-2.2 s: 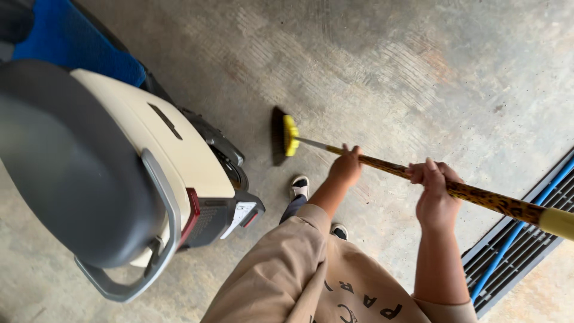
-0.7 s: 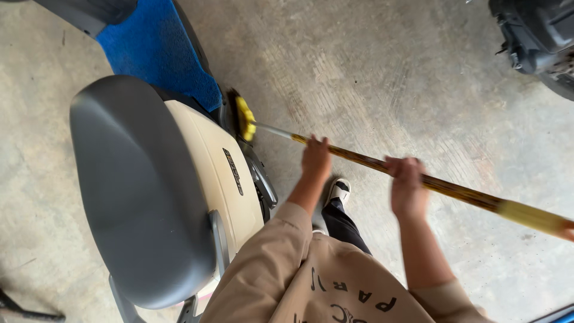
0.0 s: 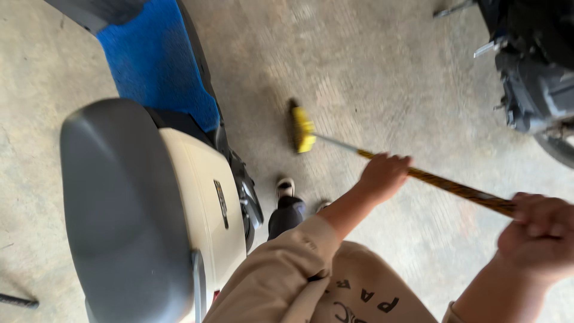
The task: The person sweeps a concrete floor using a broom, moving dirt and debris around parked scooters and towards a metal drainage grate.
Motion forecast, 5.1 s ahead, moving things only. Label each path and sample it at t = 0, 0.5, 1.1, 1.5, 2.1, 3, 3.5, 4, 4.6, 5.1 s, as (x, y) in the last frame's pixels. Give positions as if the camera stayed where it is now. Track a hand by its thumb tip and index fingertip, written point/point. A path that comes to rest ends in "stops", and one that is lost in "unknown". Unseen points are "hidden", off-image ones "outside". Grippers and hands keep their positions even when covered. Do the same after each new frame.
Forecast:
yellow broom with leopard-print handle: (413, 172) (345, 126) (350, 89) (302, 49) (370, 1) outside outside outside outside outside
left hand: (402, 169)/(402, 163) (340, 130)/(339, 128) (346, 98)/(347, 95) (301, 63)/(305, 53) (362, 10)/(364, 10) outside outside outside outside outside
right hand: (561, 209)/(531, 229) (395, 124)/(384, 135) (497, 114)/(463, 132) (361, 36)/(355, 49) outside/(494, 15) outside outside outside outside outside

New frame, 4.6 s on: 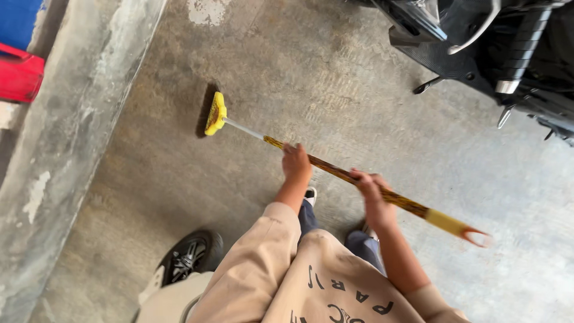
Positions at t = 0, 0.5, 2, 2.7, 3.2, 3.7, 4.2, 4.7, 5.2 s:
yellow broom with leopard-print handle: (314, 161) (428, 189) (451, 144) (386, 85) (438, 176) (409, 148) (526, 217) (457, 214) (504, 233)
left hand: (308, 156)/(305, 150) (427, 194)/(421, 185) (441, 148)/(438, 142) (368, 94)/(369, 88) (427, 171)/(428, 166) (394, 145)/(391, 142) (497, 223)/(496, 210) (432, 220)/(430, 208) (478, 238)/(473, 228)
right hand: (373, 181)/(362, 180) (467, 213)/(458, 220) outside/(550, 215) (424, 119)/(422, 119) (467, 240)/(460, 237) (460, 199)/(458, 196) outside/(568, 270) (573, 287)/(549, 289) (573, 279)/(563, 280)

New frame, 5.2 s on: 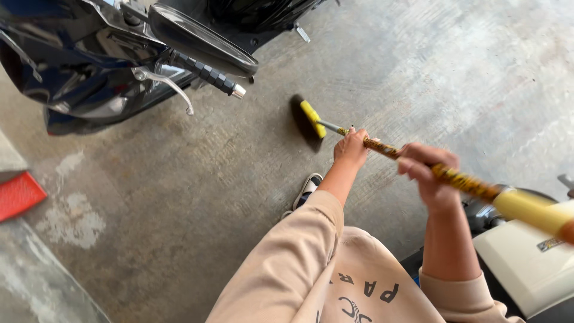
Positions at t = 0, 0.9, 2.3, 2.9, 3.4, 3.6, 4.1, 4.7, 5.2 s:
yellow broom with leopard-print handle: (370, 144) (417, 158) (523, 91) (411, 62) outside (446, 5) outside outside outside
left hand: (376, 144)/(367, 142) (403, 165)/(394, 160) (505, 95)/(488, 93) (400, 84)/(390, 79) (490, 13)/(478, 6) (432, 27)/(425, 18) (410, 2)/outside outside (449, 22)/(441, 18)
right hand: (409, 158)/(407, 163) (491, 149)/(486, 158) outside (481, 22)/(471, 35) outside outside outside outside outside

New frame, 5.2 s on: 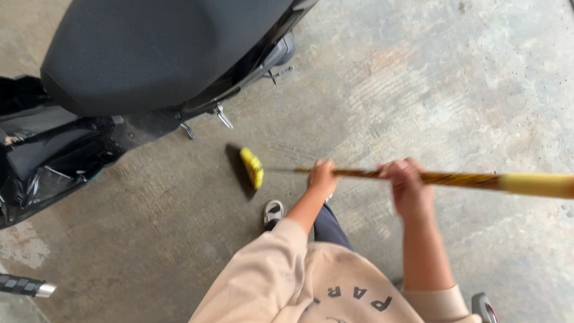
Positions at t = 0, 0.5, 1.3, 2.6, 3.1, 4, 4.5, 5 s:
yellow broom with leopard-print handle: (339, 172) (428, 151) (346, 32) (332, 204) (373, 124) (369, 151) (468, 140) (472, 222)
left hand: (339, 174)/(334, 166) (430, 154)/(415, 150) (362, 47)/(350, 50) (329, 213)/(337, 204) (378, 130)/(378, 123) (360, 160)/(364, 158) (450, 150)/(441, 138) (442, 229)/(440, 223)
right hand: (399, 163)/(399, 174) outside/(557, 224) (348, 13)/(354, 26) (362, 209)/(348, 217) (394, 168)/(376, 172) (403, 152)/(390, 160) (551, 184)/(513, 184) (539, 208)/(523, 218)

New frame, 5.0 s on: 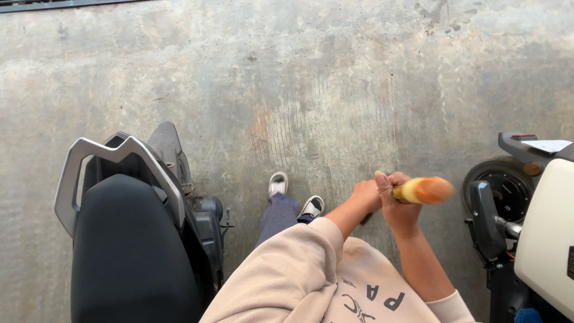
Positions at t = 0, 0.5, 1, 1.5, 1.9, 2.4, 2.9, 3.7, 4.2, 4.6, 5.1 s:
yellow broom with leopard-print handle: (387, 189) (319, 114) (380, 79) (342, 57) outside (396, 58) outside (378, 28) outside outside outside
left hand: (394, 194)/(390, 189) (319, 113)/(316, 111) (390, 103)/(384, 104) (345, 76)/(340, 70) outside (399, 23)/(396, 31) outside outside outside outside outside
right hand: (378, 175)/(383, 185) (348, 114)/(344, 121) (366, 37)/(376, 46) (370, 33)/(364, 43) outside (396, 66)/(397, 74) outside/(328, 4) (371, 48)/(372, 46) outside (407, 3)/(407, 6) outside

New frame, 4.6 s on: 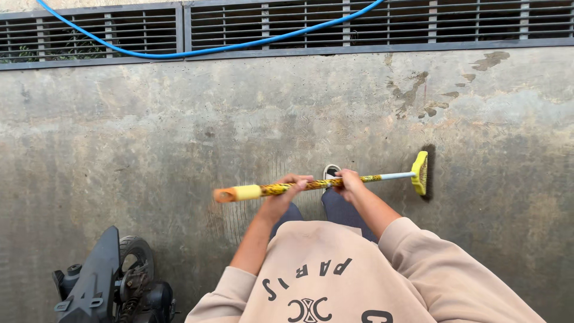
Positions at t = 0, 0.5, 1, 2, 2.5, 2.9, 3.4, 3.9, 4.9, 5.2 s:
yellow broom with leopard-print handle: (330, 183) (275, 167) (340, 150) (355, 99) (332, 67) (396, 64) (337, 55) (337, 79) (224, 119) (143, 129)
left hand: (298, 181)/(304, 183) (305, 192)/(288, 203) (299, 151)/(301, 158) (317, 85)/(320, 97) (360, 32)/(346, 60) (370, 51)/(375, 58) (398, 6)/(372, 48) (302, 64)/(309, 76) (161, 126)/(174, 128) (92, 139)/(107, 149)
right hand: (328, 171)/(331, 168) (264, 155)/(262, 149) (345, 143)/(346, 138) (361, 99)/(365, 94) (321, 79)/(318, 77) (390, 72)/(392, 67) (317, 73)/(313, 70) (335, 87)/(335, 83) (245, 114)/(244, 109) (164, 122)/(161, 117)

